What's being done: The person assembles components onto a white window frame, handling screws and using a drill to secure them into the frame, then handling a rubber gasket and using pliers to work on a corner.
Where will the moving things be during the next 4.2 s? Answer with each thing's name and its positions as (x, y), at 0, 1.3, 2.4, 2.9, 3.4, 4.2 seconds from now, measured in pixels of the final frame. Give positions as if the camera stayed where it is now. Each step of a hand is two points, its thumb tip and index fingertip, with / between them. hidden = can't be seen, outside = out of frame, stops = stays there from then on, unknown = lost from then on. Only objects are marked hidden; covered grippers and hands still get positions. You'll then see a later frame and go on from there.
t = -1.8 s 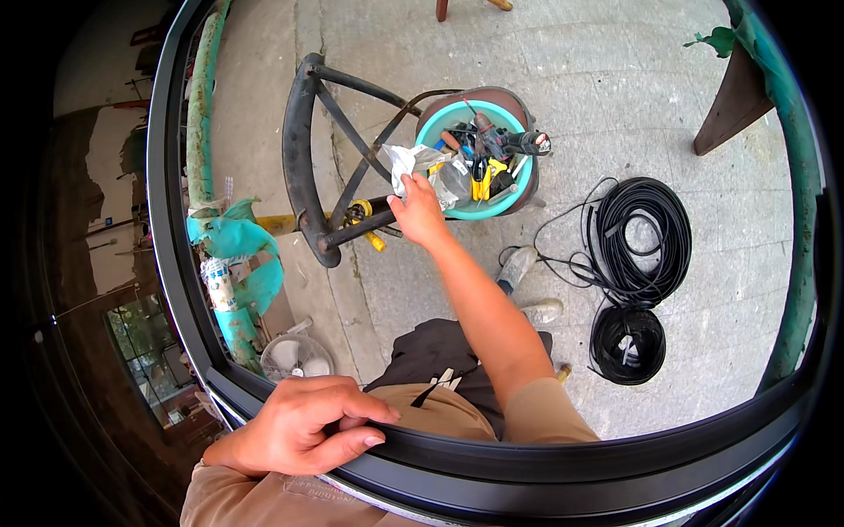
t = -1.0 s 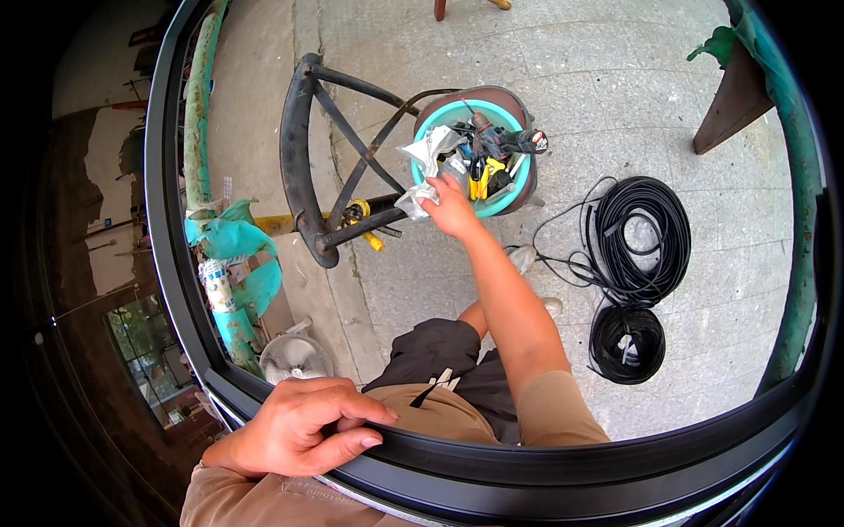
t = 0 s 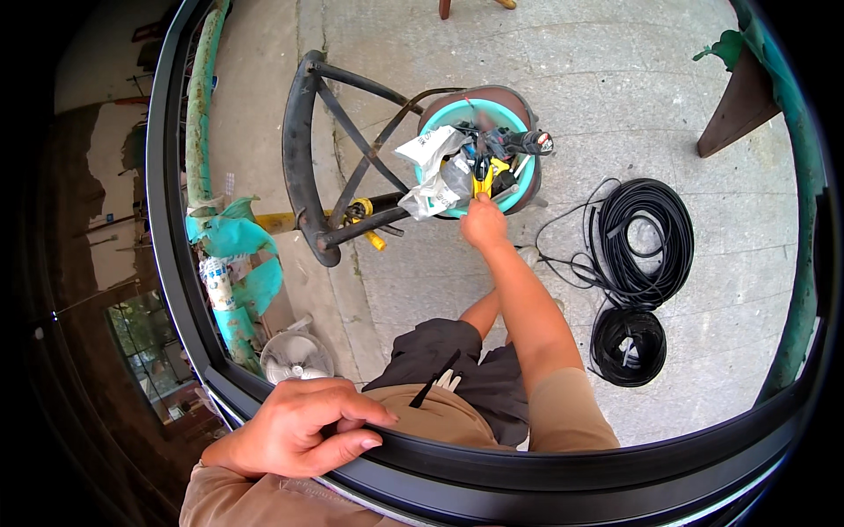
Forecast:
yellow T-handle hex key: (497, 167) (493, 168) (464, 255) (313, 297) (298, 307) (320, 331)
left hand: (377, 442)/(390, 418) (378, 444)/(389, 419) (366, 394)/(377, 374) (334, 326)/(357, 331) (315, 315)/(332, 323) (351, 347)/(345, 345)
right hand: (467, 215)/(473, 207) (478, 190)/(480, 188) (490, 319)/(483, 308) (381, 380)/(366, 381) (402, 369)/(385, 369) (459, 193)/(483, 180)

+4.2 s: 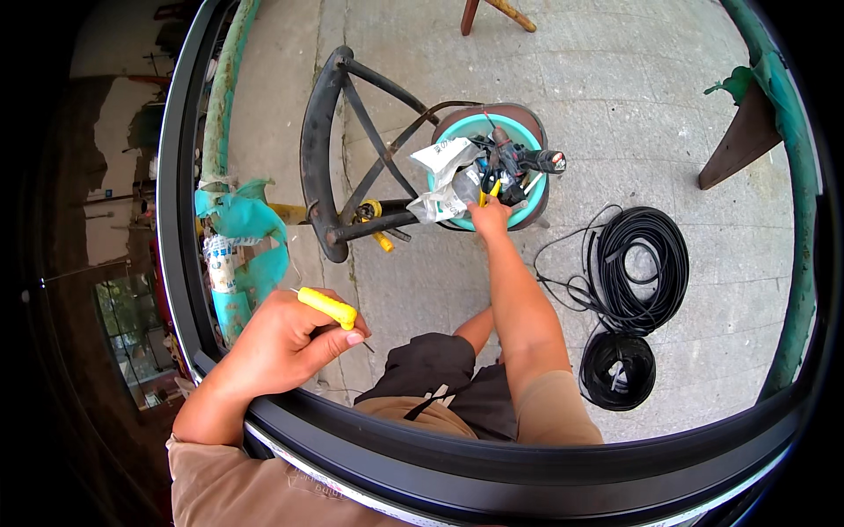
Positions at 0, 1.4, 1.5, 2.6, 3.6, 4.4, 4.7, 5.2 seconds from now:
yellow T-handle hex key: (338, 316) (347, 330) (347, 331) (605, 431) (602, 526) outside outside outside
pliers with yellow and black handles: (489, 186) (490, 183) (489, 183) (603, 445) outside outside hidden hidden
left hand: (364, 338)/(357, 336) (369, 361)/(369, 350) (369, 361)/(369, 350) (590, 462)/(564, 441) outside outside outside outside
right hand: (468, 205)/(491, 195) (485, 180)/(484, 183) (484, 182)/(482, 185) (577, 457)/(578, 442) outside/(571, 526) outside unknown

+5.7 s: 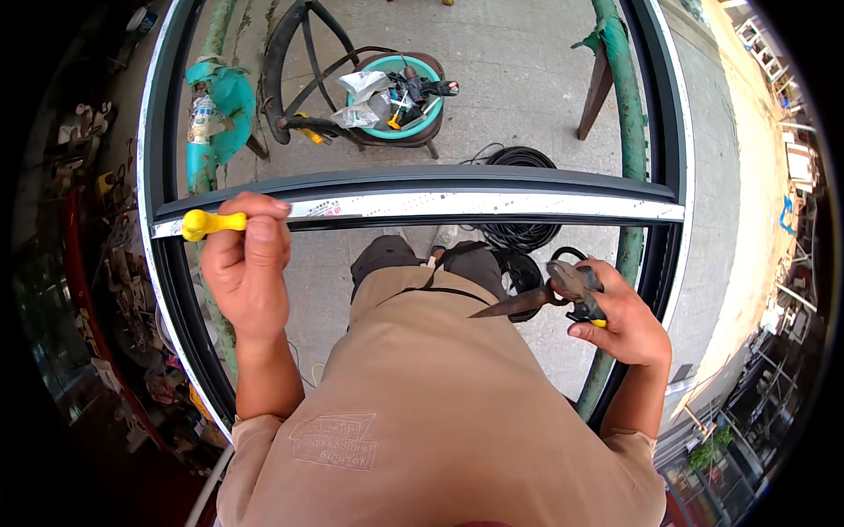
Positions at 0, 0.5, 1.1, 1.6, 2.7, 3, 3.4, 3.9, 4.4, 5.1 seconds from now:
yellow T-handle hex key: (224, 221) (224, 142) (246, 144) (308, 152) (220, 319) (225, 374) (221, 374) (197, 410) (215, 462) outside
pliers with yellow and black handles: (580, 290) (508, 277) (526, 297) (475, 275) (212, 259) (195, 316) (214, 345) (179, 381) (199, 443) (199, 515)
black-handled scissors: (534, 298) (499, 279) (517, 292) (466, 284) (334, 310) (271, 321) (205, 327) (193, 388) (189, 433) hidden
small black and silver window fittings: hidden hidden hidden hidden (261, 336) (257, 371) (249, 368) (214, 400) (221, 447) (214, 505)
left hand: (267, 220)/(284, 212) (255, 137)/(271, 133) (283, 141)/(293, 135) (338, 156)/(343, 157) (226, 322)/(251, 325) (233, 379)/(253, 387) (229, 377)/(243, 384) (204, 412)/(214, 410) (221, 462)/(216, 451) (228, 523)/(228, 509)
right hand: (570, 336)/(570, 299) (489, 291)/(495, 296) (509, 299)/(516, 304) (471, 305)/(465, 293) (256, 311)/(251, 274) (240, 342)/(229, 331) (251, 358)/(228, 349) (223, 390)/(203, 395) (215, 434)/(208, 440) (202, 502)/(207, 501)

